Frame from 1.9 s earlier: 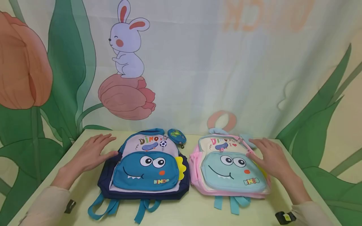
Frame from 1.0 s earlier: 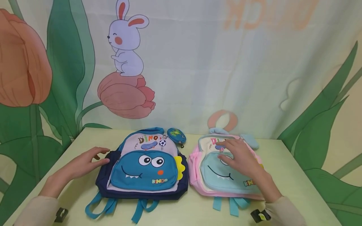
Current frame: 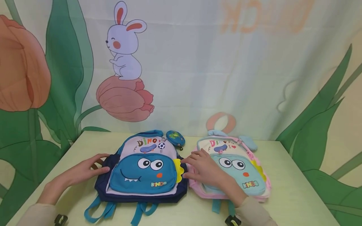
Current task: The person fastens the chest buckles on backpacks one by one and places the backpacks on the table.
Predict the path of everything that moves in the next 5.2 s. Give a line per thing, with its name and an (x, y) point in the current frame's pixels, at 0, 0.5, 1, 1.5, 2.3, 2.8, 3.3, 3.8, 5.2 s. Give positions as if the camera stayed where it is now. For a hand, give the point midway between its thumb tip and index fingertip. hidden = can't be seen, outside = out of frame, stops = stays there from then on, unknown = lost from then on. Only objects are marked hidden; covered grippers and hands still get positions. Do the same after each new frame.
navy and teal dinosaur backpack: (142, 169) (142, 169) (142, 169) (142, 169) (141, 166) (138, 162) (135, 159) (134, 157) (139, 153)
left hand: (115, 159) (116, 159) (118, 159) (118, 158) (119, 148) (117, 140) (117, 132) (119, 125) (140, 128)
right hand: (182, 165) (179, 171) (177, 172) (175, 172) (174, 173) (172, 173) (166, 175) (160, 180) (155, 177)

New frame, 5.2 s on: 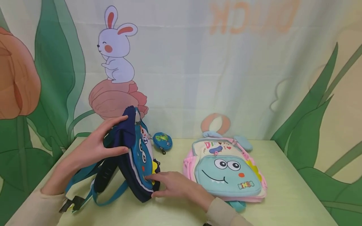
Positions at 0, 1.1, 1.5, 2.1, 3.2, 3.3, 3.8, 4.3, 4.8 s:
navy and teal dinosaur backpack: (133, 157) (144, 155) (148, 154) (155, 154) (164, 156) (164, 156) (163, 160) (160, 164) (158, 165)
left hand: (133, 131) (152, 128) (160, 127) (172, 128) (194, 135) (195, 137) (198, 146) (186, 150) (154, 149)
right hand: (150, 181) (168, 164) (175, 152) (182, 139) (191, 132) (192, 134) (192, 142) (194, 149) (194, 156)

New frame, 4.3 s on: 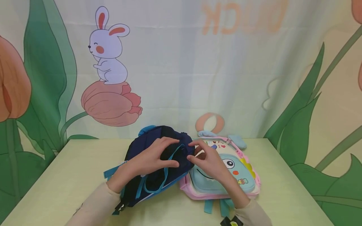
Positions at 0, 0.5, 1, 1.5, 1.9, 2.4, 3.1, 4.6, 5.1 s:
navy and teal dinosaur backpack: (154, 164) (153, 165) (147, 167) (138, 169) (136, 169) stops
left hand: (179, 149) (148, 149) (129, 160) (123, 166) (125, 167) (124, 169) (119, 165) (124, 165) (120, 170)
right hand: (188, 148) (188, 155) (184, 161) (176, 171) (172, 175) (172, 175) (164, 170) (138, 173) (135, 176)

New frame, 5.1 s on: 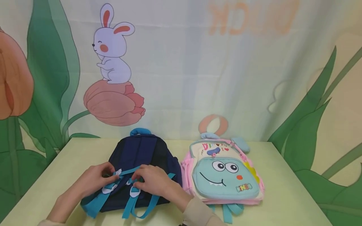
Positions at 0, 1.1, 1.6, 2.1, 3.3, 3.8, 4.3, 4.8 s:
left hand: (122, 171) (121, 170) (122, 169) (124, 169) (124, 169) (128, 166) (123, 164) (128, 162)
right hand: (137, 177) (135, 176) (137, 175) (140, 175) (143, 172) (145, 165) (151, 157) (149, 156)

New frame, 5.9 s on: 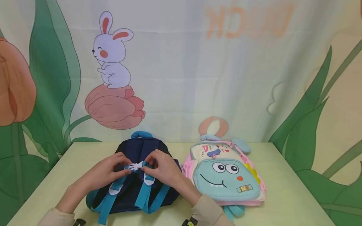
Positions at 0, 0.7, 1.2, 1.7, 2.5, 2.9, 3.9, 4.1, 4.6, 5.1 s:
left hand: (136, 165) (137, 165) (139, 165) (141, 162) (142, 165) (147, 165) (163, 165) (167, 166) (181, 169) (190, 171)
right hand: (147, 161) (149, 161) (148, 163) (147, 166) (150, 165) (157, 163) (184, 158) (189, 157) (202, 158) (216, 160)

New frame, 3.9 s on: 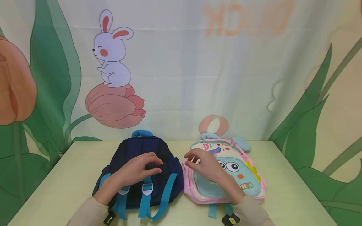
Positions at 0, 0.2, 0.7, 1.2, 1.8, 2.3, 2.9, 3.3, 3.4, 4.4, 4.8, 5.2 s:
left hand: (164, 164) (168, 165) (182, 168) (191, 169) (194, 172) (196, 178) (197, 183) (198, 182) (198, 182) (201, 171) (204, 164) (207, 157)
right hand: (185, 157) (190, 156) (203, 156) (216, 159) (232, 164) (237, 168) (236, 171) (235, 171) (235, 171) (235, 172) (236, 171) (238, 173)

